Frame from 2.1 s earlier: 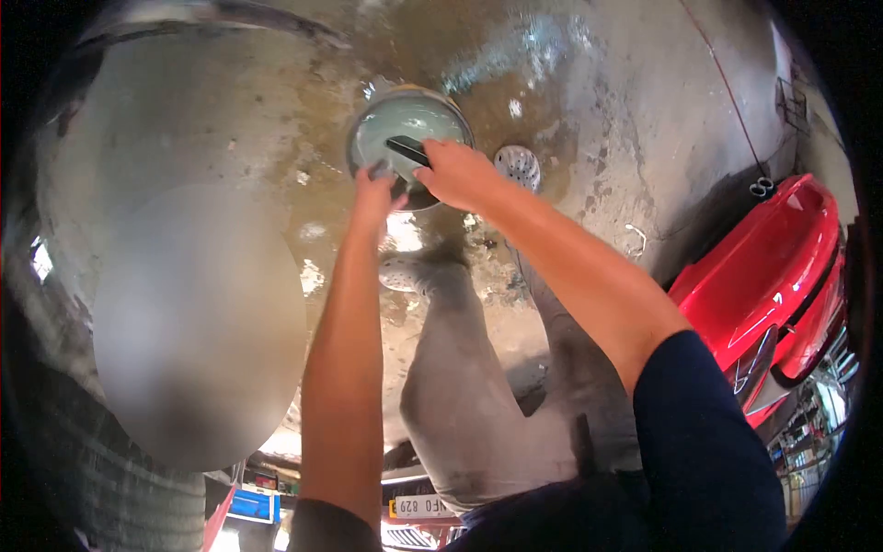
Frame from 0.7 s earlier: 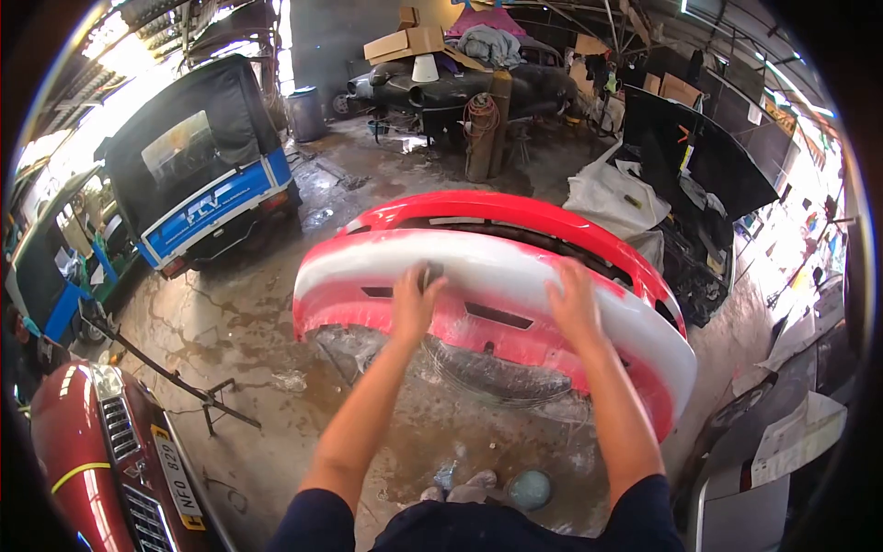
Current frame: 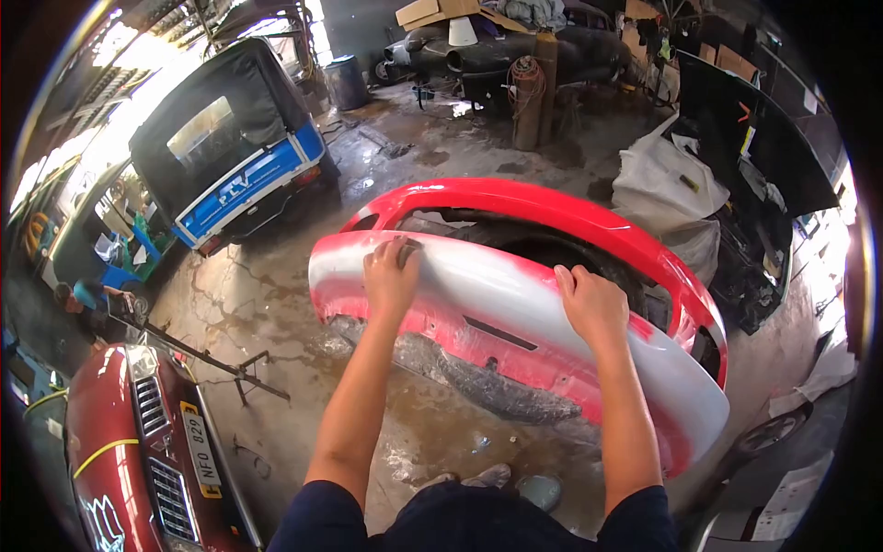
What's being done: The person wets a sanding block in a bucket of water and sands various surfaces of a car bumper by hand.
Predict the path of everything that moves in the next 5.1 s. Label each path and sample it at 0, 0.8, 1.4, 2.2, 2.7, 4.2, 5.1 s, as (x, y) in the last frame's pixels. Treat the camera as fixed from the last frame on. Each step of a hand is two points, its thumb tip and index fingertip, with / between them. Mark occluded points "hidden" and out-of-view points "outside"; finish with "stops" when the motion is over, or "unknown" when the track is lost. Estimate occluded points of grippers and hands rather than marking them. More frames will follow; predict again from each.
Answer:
black sanding block: (406, 251) (482, 268) (517, 288) (529, 320) (459, 296) (529, 391) hidden
dark gray sandpaper sheet: (406, 251) (490, 265) (501, 288) (501, 322) (439, 298) (527, 391) hidden
red car bumper with gray primer: (510, 287) (521, 298) (498, 285) (490, 279) (503, 281) (528, 296) (528, 296)
left hand: (412, 254)/(406, 241) (498, 274)/(494, 252) (504, 302)/(494, 279) (518, 324)/(487, 310) (448, 293)/(422, 289) (508, 365)/(524, 355) outside/(422, 550)
right hand: (562, 270)/(577, 288) (567, 271)/(578, 286) (569, 272)/(579, 288) (565, 271)/(576, 283) (567, 271)/(576, 283) (562, 374)/(570, 351) (533, 423)/(543, 409)

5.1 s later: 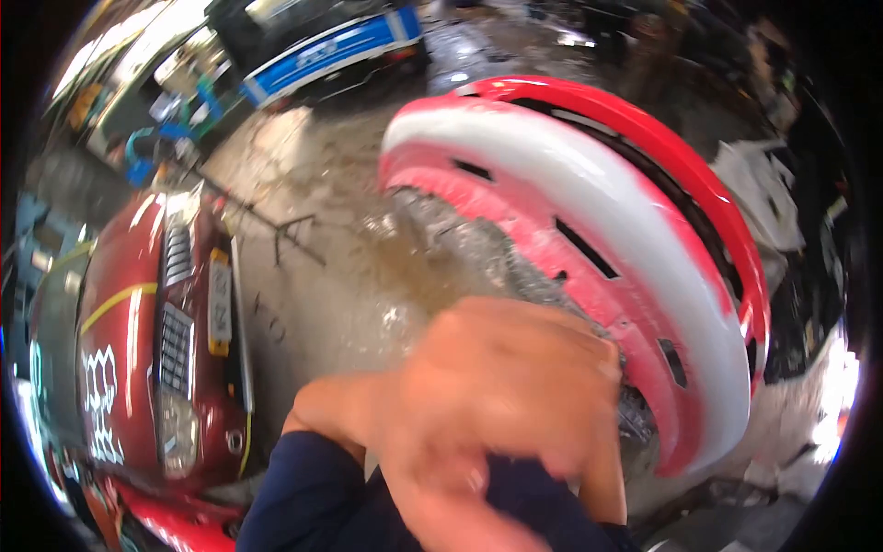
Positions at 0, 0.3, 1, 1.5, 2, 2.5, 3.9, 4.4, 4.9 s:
black sanding block: hidden hidden hidden (547, 485) (543, 462) (539, 440) stops
dark gray sandpaper sheet: hidden hidden hidden (545, 477) (549, 466) (491, 343) hidden hidden (522, 115)
red car bumper with gray primer: (614, 207) (614, 207) (614, 207) (614, 207) (614, 207) (614, 207) (620, 208) (581, 162) (560, 154)
left hand: outside/(556, 470) outside (369, 412)/(368, 407) (329, 441)/(329, 446) (333, 402)/(332, 397) (471, 339)/(472, 333) (557, 122)/(551, 123) (542, 107)/(554, 112) (499, 104)/(508, 103)
right hand: (586, 355)/(599, 344) (565, 390)/(580, 378) (533, 446)/(543, 441) (546, 479)/(556, 484) (549, 466)/(563, 462) (514, 368)/(510, 352) (655, 210)/(692, 216) (564, 137)/(592, 129) (498, 124)/(517, 111)

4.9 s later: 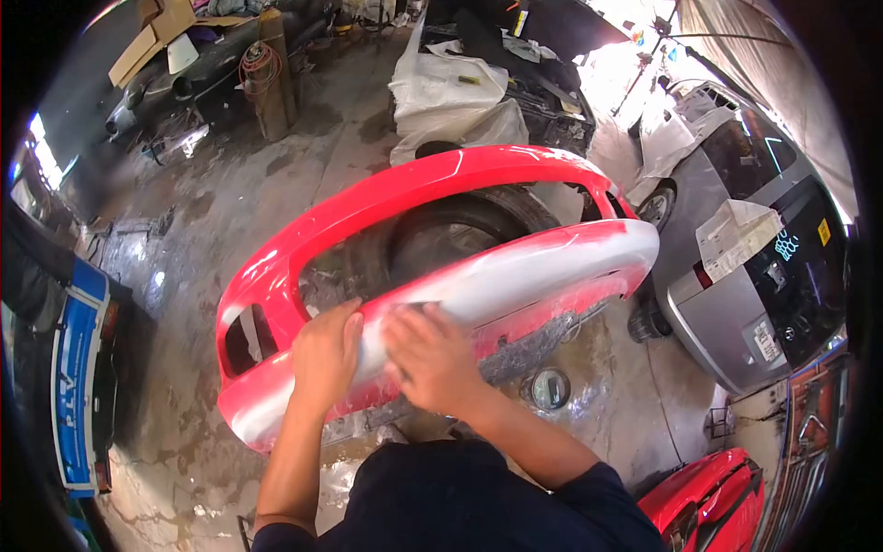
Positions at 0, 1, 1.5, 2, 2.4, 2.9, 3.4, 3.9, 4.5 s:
dark gray sandpaper sheet: (418, 313) (551, 251) (560, 255) (426, 322) (439, 326) (453, 331) (476, 325) (566, 284) (592, 272)
red car bumper with gray primer: (441, 290) (434, 299) (445, 287) (461, 277) (472, 267) (475, 266) (482, 265) (474, 263) (473, 262)
left hand: (360, 322)/(355, 306) (345, 333)/(337, 313) (445, 328)/(442, 283) (441, 281)/(427, 264) (462, 293)/(443, 269) (458, 299)/(441, 271) (455, 304)/(438, 273) (453, 305)/(434, 272) (447, 300)/(434, 271)
right hand: (413, 348)/(406, 315) (544, 279)/(537, 250) (548, 280)/(544, 251) (403, 353)/(407, 308) (453, 301)/(482, 266) (411, 356)/(437, 321) (434, 340)/(476, 311) (552, 279)/(580, 275) (588, 261)/(606, 265)

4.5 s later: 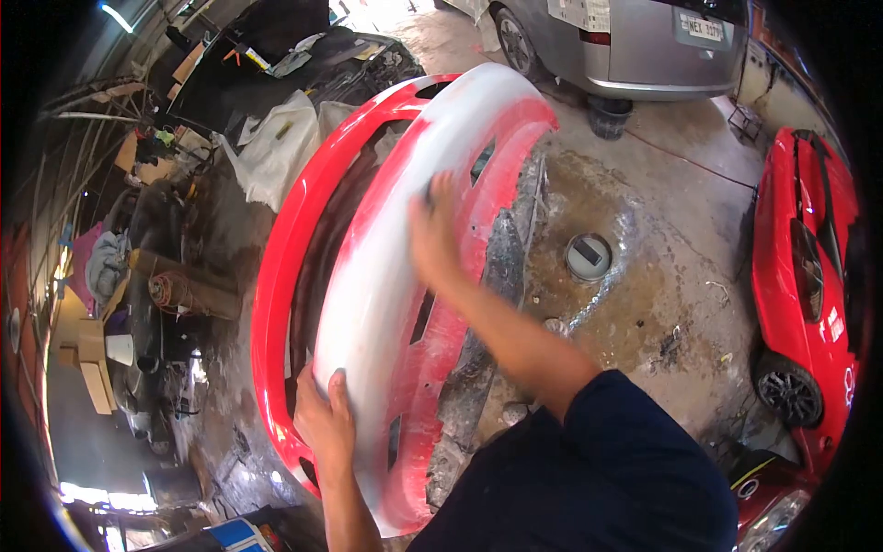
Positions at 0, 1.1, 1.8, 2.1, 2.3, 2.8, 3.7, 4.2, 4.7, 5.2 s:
dark gray sandpaper sheet: (432, 197) (444, 171) (362, 368) (413, 189) (370, 305) (423, 208) (379, 247) (353, 271) (350, 286) (466, 94)
red car bumper with gray primer: (375, 283) (383, 268) (380, 266) (378, 268) (381, 258) (381, 256) (383, 247) (385, 260) (389, 269) (395, 267)
left hand: (333, 377)/(310, 365) (348, 287)/(326, 285) (312, 294)/(332, 282) (325, 291)/(330, 277) (344, 303)/(328, 281) (378, 310)/(327, 283) (379, 308)/(331, 276) (377, 311)/(327, 283) (331, 303)/(320, 291) (320, 347)/(307, 352)
right hand: (410, 201)/(442, 171) (420, 198)/(445, 165) (376, 394)/(350, 352) (394, 225)/(414, 178) (387, 340)/(377, 291) (409, 250)/(426, 199) (398, 273)/(387, 225) (379, 293)/(355, 255) (353, 307)/(333, 261) (453, 112)/(453, 84)

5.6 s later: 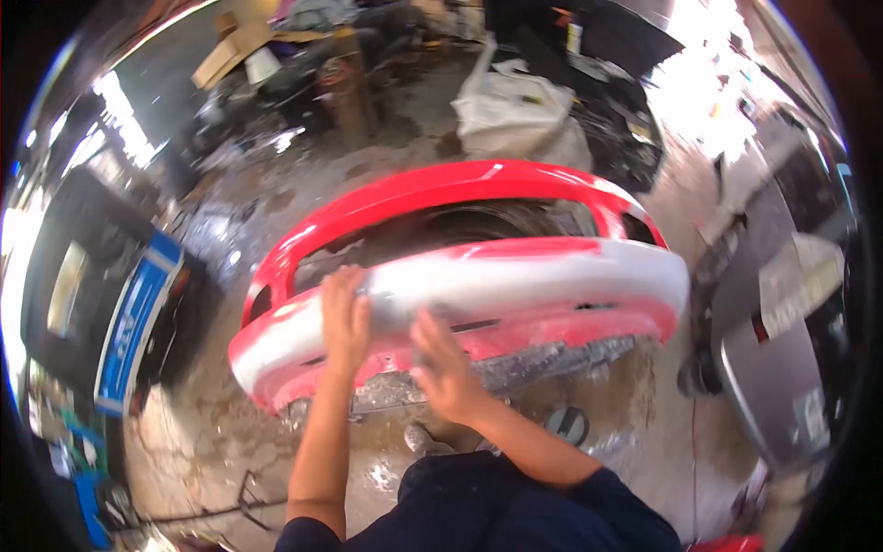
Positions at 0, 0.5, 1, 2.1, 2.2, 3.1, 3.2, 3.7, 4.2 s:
dark gray sandpaper sheet: (430, 334) (318, 356) (349, 305) (305, 339) (303, 341) (272, 363) (272, 363) (288, 354) (295, 336)
red car bumper with gray primer: (462, 279) (462, 279) (422, 284) (393, 291) stops
left hand: (368, 300)/(361, 275) (315, 365)/(317, 349) (365, 320)/(337, 293) (335, 333)/(297, 337) (330, 340)/(297, 341) (280, 354)/(267, 363) (274, 353)/(266, 364) (305, 347)/(280, 351) (326, 335)/(286, 330)
right hand: (415, 367)/(415, 325) (418, 307)/(414, 290) (408, 247)/(434, 256) (401, 249)/(431, 256) stops

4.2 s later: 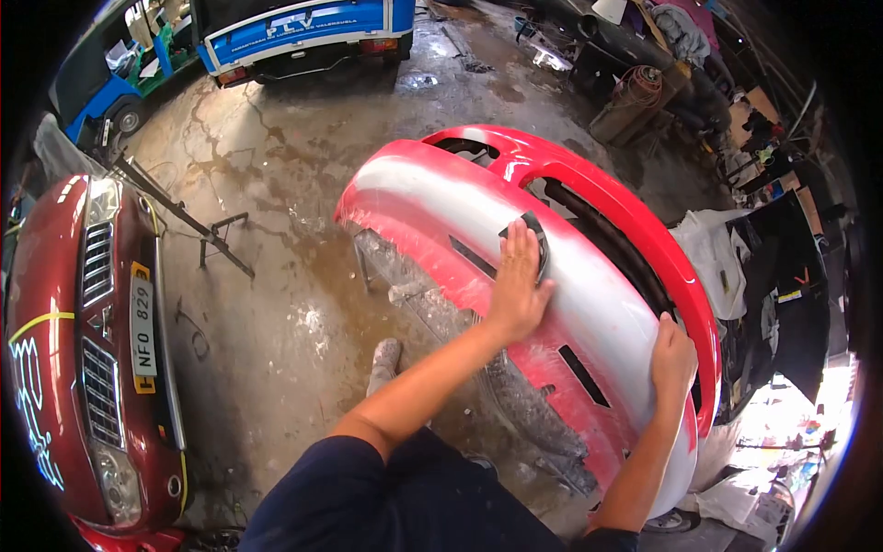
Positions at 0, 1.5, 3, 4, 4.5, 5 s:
dark gray sandpaper sheet: (527, 241) (504, 245) (538, 272) (381, 176) (373, 182) (375, 168)
red car bumper with gray primer: (571, 287) (577, 292) (588, 304) (535, 248) stops
left hand: (551, 278)/(528, 228) (531, 271)/(499, 233) (552, 307)/(536, 260) (395, 176)/(382, 176) (383, 181)/(370, 178) (379, 178)/(376, 159)

